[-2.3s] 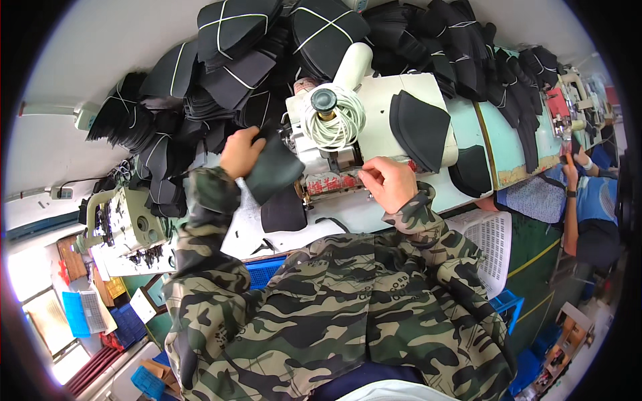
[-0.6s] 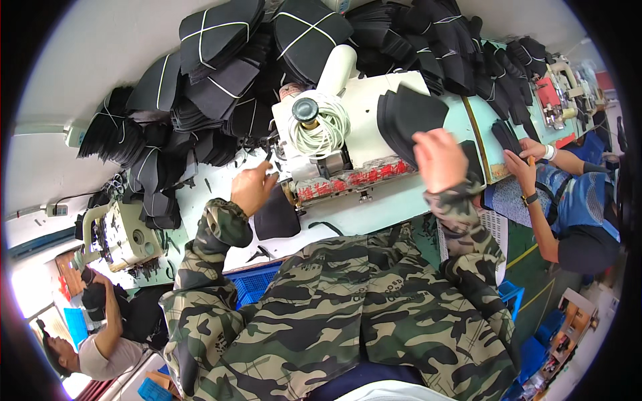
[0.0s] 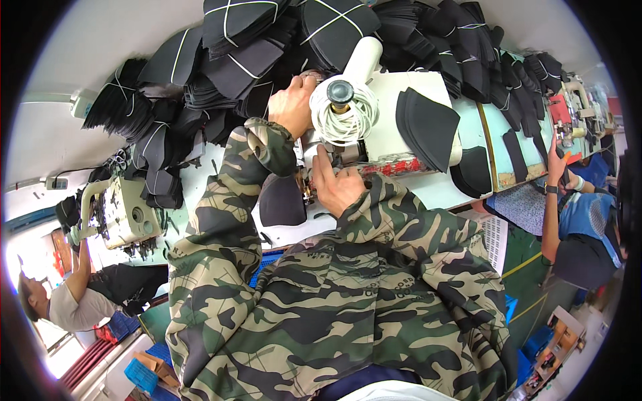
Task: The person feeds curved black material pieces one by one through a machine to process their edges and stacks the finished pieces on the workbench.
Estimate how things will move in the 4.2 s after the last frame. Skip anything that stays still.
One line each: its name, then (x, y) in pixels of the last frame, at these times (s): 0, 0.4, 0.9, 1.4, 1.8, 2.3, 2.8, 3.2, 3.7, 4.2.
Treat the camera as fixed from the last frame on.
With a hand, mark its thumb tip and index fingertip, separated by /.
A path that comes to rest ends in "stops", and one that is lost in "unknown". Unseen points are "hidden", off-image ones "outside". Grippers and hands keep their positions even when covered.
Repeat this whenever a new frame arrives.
curved black material piece: (282, 203) (282, 203) (284, 202) (299, 232) (301, 194) (341, 183) (421, 114) (429, 122) stops
curved black material piece: hidden hidden hidden (285, 180) (285, 180) (285, 180) (279, 205) (310, 224) (326, 189) (386, 166)
left hand: (321, 100)/(315, 90) (315, 102)/(308, 92) (279, 196)/(268, 186) (299, 216)/(299, 217) (300, 174)/(303, 177) (329, 157)/(331, 166) (275, 202)/(267, 187) (315, 202)/(314, 203) (327, 161)/(323, 173) (291, 135)/(290, 143)
right hand: (327, 180)/(321, 157) (326, 179)/(320, 157) (413, 159)/(424, 133) (351, 201)/(353, 191) (360, 178)/(363, 171) (357, 161)/(365, 147) (419, 136)/(423, 135) (333, 209)/(337, 211) (357, 163)/(356, 140) (409, 171)/(412, 167)

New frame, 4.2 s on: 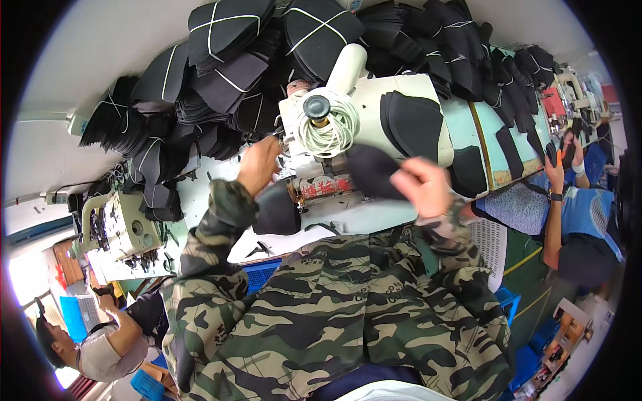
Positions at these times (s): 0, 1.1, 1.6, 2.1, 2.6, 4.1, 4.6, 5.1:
curved black material piece: (376, 172) (421, 130) (421, 130) (421, 130) (421, 130) hidden hidden hidden
curved black material piece: (276, 211) (291, 225) (239, 173) (303, 203) (345, 192) (425, 128) stops
curved black material piece: hidden hidden (276, 215) (276, 215) (276, 215) (306, 224) (302, 206) (330, 193)
left hand: (282, 146)/(282, 153) (296, 201)/(294, 203) (237, 148)/(234, 156) (314, 176)/(312, 184) (313, 167)/(314, 178) (312, 211)/(306, 214) (300, 190)/(304, 192) (320, 171)/(322, 179)
right hand: (399, 176)/(402, 172) (334, 171)/(342, 163) (338, 192)/(341, 189) (352, 176)/(355, 164) (361, 195)/(368, 190) (341, 183)/(348, 178) (344, 179)/(350, 173) (344, 172)/(351, 155)

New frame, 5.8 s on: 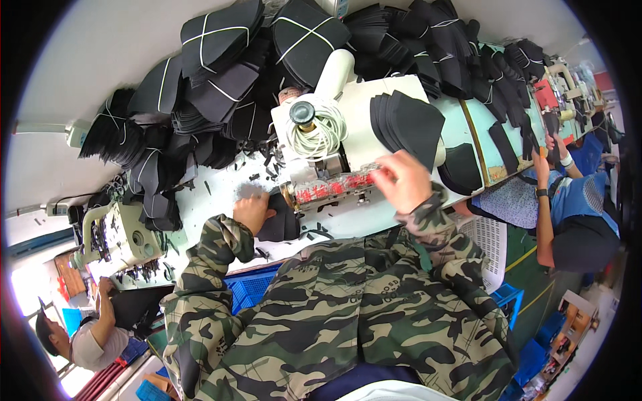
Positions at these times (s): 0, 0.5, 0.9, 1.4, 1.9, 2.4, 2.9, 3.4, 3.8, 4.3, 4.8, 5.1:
curved black material piece: (279, 218) (298, 231) (299, 209) (311, 200) (358, 187) (416, 127) (416, 127) (416, 127) (416, 127) hidden hidden hidden
curved black material piece: hidden hidden hidden (275, 224) (275, 224) (278, 219) (297, 220) (313, 200) (341, 195) (417, 127) stops
curved black material piece: hidden hidden hidden hidden hidden hidden hidden (277, 227) (277, 227) (279, 218) (307, 222) (285, 210)
left hand: (273, 215)/(263, 207) (304, 205)/(306, 211) (309, 175)/(310, 187) (312, 176)/(309, 186) (289, 158)/(289, 168) (274, 211)/(264, 202) (300, 193)/(305, 200) (314, 177)/(317, 186) (306, 173)/(307, 185) (277, 210)/(269, 199) (309, 203)/(309, 210) (292, 186)/(290, 197)
right hand: (376, 173)/(381, 165) (318, 203)/(320, 206) (340, 172)/(341, 164) (334, 172)/(336, 155) (379, 183)/(381, 173) (358, 189)/(362, 182) (319, 205)/(329, 207) (337, 178)/(342, 158) (360, 196)/(362, 175) (397, 168)/(402, 158) (325, 201)/(327, 201) (336, 185)/(339, 181)

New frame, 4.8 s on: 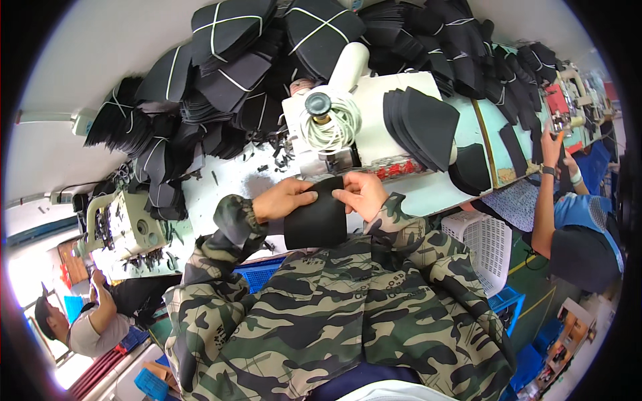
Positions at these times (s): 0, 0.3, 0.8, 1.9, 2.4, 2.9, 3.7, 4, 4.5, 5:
curved black material piece: (316, 216) (294, 202) (312, 247) (291, 214) (299, 208) (327, 191) (432, 126) stops
curved black material piece: hidden hidden (288, 217) (288, 217) (288, 217) (288, 217) (288, 217) (295, 211) (318, 239) (291, 209)
left hand: (318, 195)/(318, 203) (302, 177)/(299, 189) (326, 231)/(325, 235) (297, 189)/(303, 192) (304, 183)/(306, 189) (323, 169)/(324, 176) (281, 203)/(273, 192) (280, 197)/(274, 188) (305, 206)/(307, 205) (309, 177)/(305, 187)
right hand: (334, 195)/(337, 194) (346, 179)/(350, 175) (355, 143)/(358, 133) (391, 231)/(391, 227) (362, 186)/(362, 177) (349, 173)/(351, 148) (392, 170)/(397, 157) (346, 197)/(347, 180) (353, 171)/(357, 166) (348, 174)/(351, 172)

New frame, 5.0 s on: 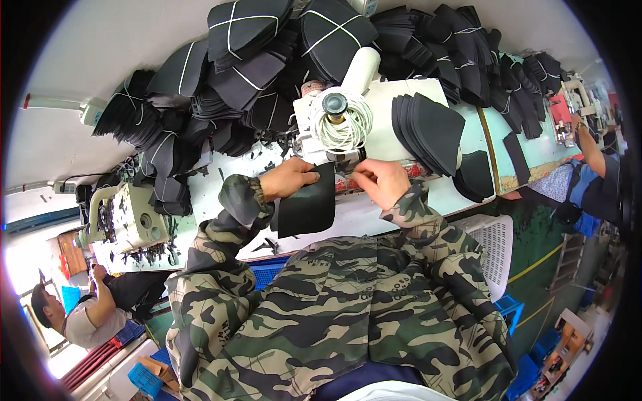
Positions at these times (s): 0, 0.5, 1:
curved black material piece: (307, 202) (357, 188) (450, 117)
left hand: (318, 177)/(313, 186) (330, 167)/(332, 177) (287, 201)/(283, 189)
right hand: (357, 175)/(359, 173) (361, 175)/(369, 164) (443, 148)/(444, 141)

